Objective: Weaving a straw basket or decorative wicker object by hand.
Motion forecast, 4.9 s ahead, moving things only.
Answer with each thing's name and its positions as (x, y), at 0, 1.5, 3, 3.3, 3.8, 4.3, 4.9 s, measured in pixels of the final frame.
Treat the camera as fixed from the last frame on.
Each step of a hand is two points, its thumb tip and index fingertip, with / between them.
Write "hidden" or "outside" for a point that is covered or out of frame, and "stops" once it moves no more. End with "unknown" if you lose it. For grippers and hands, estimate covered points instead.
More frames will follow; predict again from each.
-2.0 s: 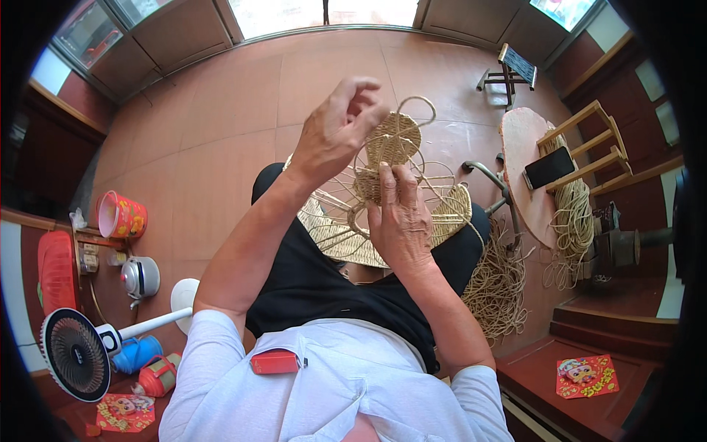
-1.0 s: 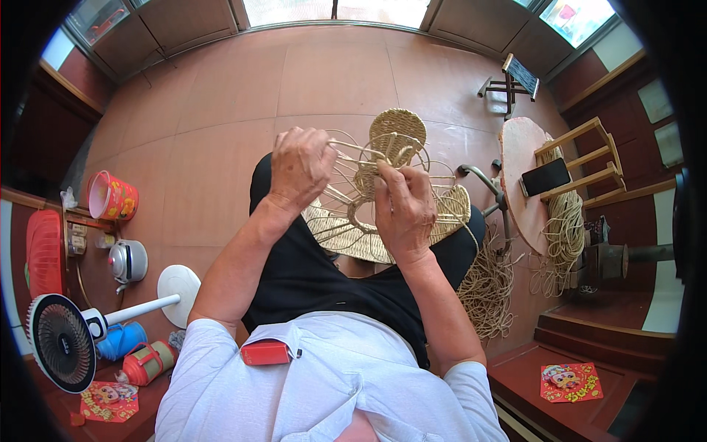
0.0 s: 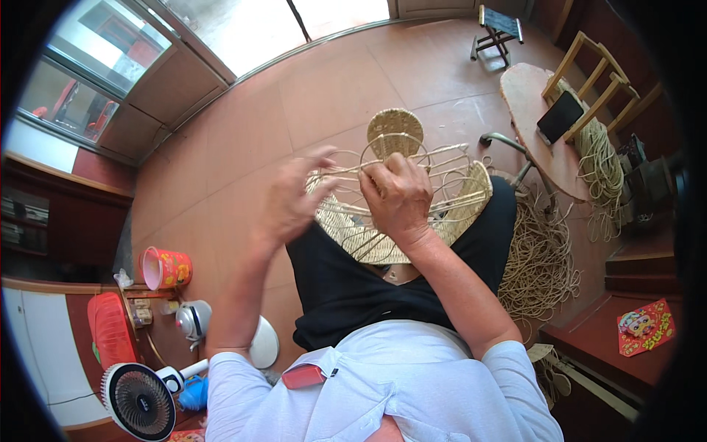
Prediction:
long straw weaving cord: (342, 170) (249, 269) (365, 155) (405, 170) (426, 134) (361, 129) (363, 130)
left hand: (322, 179)/(319, 151) (200, 209)/(206, 204) (352, 177)/(349, 155) (373, 185)/(379, 170) (388, 170)/(387, 163) (394, 176)/(393, 167) (394, 175)/(392, 167)
right hand: (363, 174)/(371, 179) (362, 174)/(373, 184) (383, 174)/(383, 179) (432, 175)/(427, 183) (474, 126)/(462, 100) (405, 160)/(405, 129) (404, 160)/(406, 136)

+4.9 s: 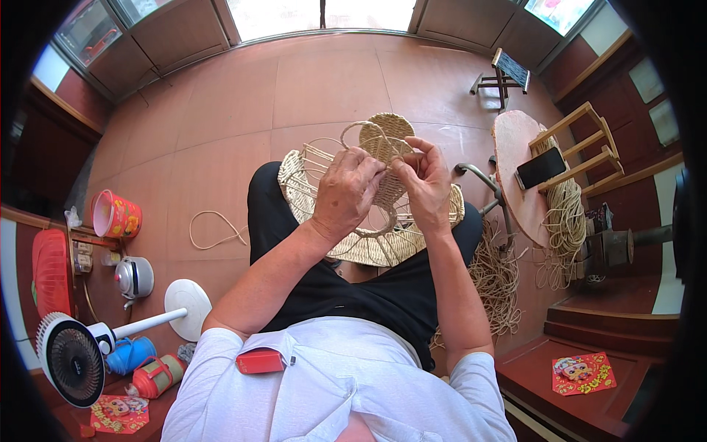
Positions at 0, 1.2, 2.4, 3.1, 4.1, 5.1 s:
long straw weaving cord: (362, 124) (386, 144) (505, 243) (435, 250) (460, 229) (454, 178)
left hand: (379, 174)/(380, 167) (403, 189)/(406, 173) (416, 188)/(415, 186) (411, 190)/(413, 187) (409, 166)/(404, 168) (404, 185)/(403, 173)
right hand: (393, 163)/(400, 141) (417, 174)/(420, 148) (555, 279)/(555, 279) (525, 255)/(531, 244) (522, 267)/(518, 269) (432, 171)/(435, 156)

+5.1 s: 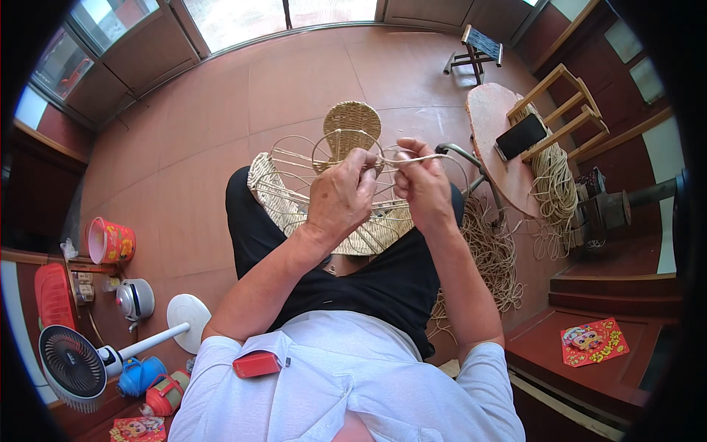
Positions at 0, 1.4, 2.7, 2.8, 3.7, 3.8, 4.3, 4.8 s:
long straw weaving cord: (425, 158) (440, 209) (376, 154) (378, 152) (403, 168) (404, 168) (402, 166) (398, 164)
left hand: (373, 172)/(372, 160) (359, 160)/(354, 160) (357, 153)/(348, 156) (356, 153)/(347, 155) (352, 169)/(369, 122) (354, 173)/(367, 124) (354, 162)/(368, 115) (352, 172)/(367, 144)
right hand: (401, 153)/(403, 139) (519, 300)/(530, 291) (377, 187)/(377, 159) (374, 181)/(375, 153) (358, 172)/(360, 160) (356, 172)/(360, 160) (362, 167)/(361, 158) (364, 170)/(362, 161)

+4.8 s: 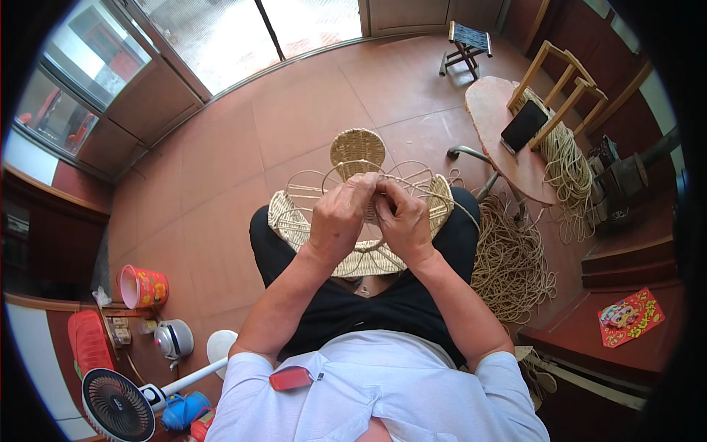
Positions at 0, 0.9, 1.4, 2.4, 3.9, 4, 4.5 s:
long straw weaving cord: (407, 183) (344, 177) (371, 169) (366, 116) (230, 227) (211, 239) (235, 243)
left hand: (365, 199)/(374, 171) (303, 178)/(305, 171) (364, 108)/(368, 101) (348, 170)/(343, 148) (121, 273)/(122, 273) (105, 283)/(112, 290) (182, 244)/(176, 224)
right hand: (376, 195)/(373, 186) (369, 204)/(360, 184) (356, 224)/(359, 176) (357, 210)/(355, 181) (323, 192)/(333, 195) stops

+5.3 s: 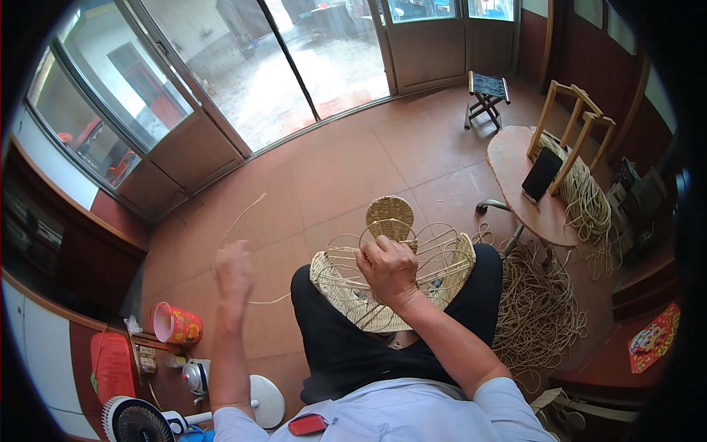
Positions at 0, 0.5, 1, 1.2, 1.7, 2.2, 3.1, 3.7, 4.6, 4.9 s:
long straw weaving cord: (241, 221) (250, 279) (250, 281) (249, 281) (267, 276) (253, 289) (260, 236) (369, 244) (393, 250) (418, 211)
left hand: (242, 252)/(240, 245) (356, 241)/(361, 216) (362, 238)/(361, 213) (363, 247)/(365, 232) (200, 279)/(203, 277) (121, 332)/(124, 337) (294, 241)/(291, 238) (355, 250)/(366, 245) (366, 260)/(368, 250) (378, 253)/(380, 246)
right hand: (355, 250)/(367, 255) (360, 249)/(370, 252) (365, 246)/(372, 245) (366, 250)/(369, 243) (355, 255)/(362, 252) (356, 252)/(364, 257) (359, 249)/(367, 254) (366, 250)/(370, 242) (413, 260)/(417, 255) (445, 228)/(447, 226)

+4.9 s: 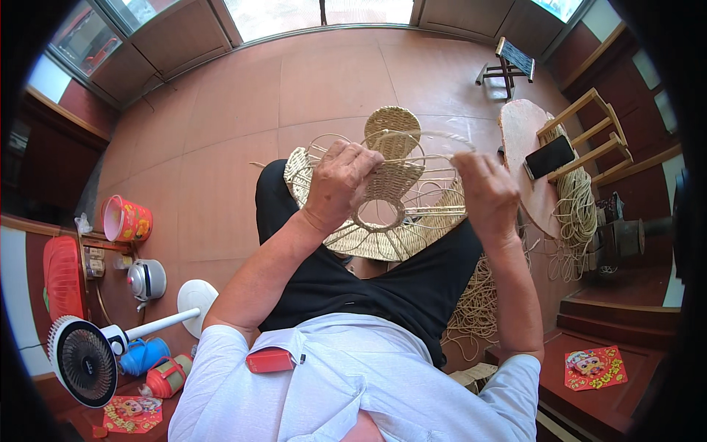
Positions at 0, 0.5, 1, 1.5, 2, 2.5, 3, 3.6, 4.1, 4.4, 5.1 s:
long straw weaving cord: (433, 135) (364, 121) (357, 110) (360, 115) (379, 134) (380, 138) (419, 160) (441, 166) (518, 233) (519, 259) (436, 206)
left hand: (373, 166)/(379, 158) (385, 166)/(387, 158) (380, 166)/(384, 157) (380, 168)/(388, 155) (392, 183)/(409, 159) (410, 184)/(415, 165) (409, 177)/(411, 162) (428, 178)/(429, 172) (428, 174)/(430, 169) (424, 176)/(427, 170) (400, 161)/(392, 163)
right hand: (456, 163)/(460, 162) (424, 155)/(433, 119) (397, 158)/(397, 129) (402, 153)/(409, 136) (411, 162)/(415, 143) (423, 163)/(418, 142) (434, 169)/(436, 151) (450, 172)/(459, 154) (582, 279)/(585, 285) (587, 352)/(587, 350) (416, 243)/(418, 225)

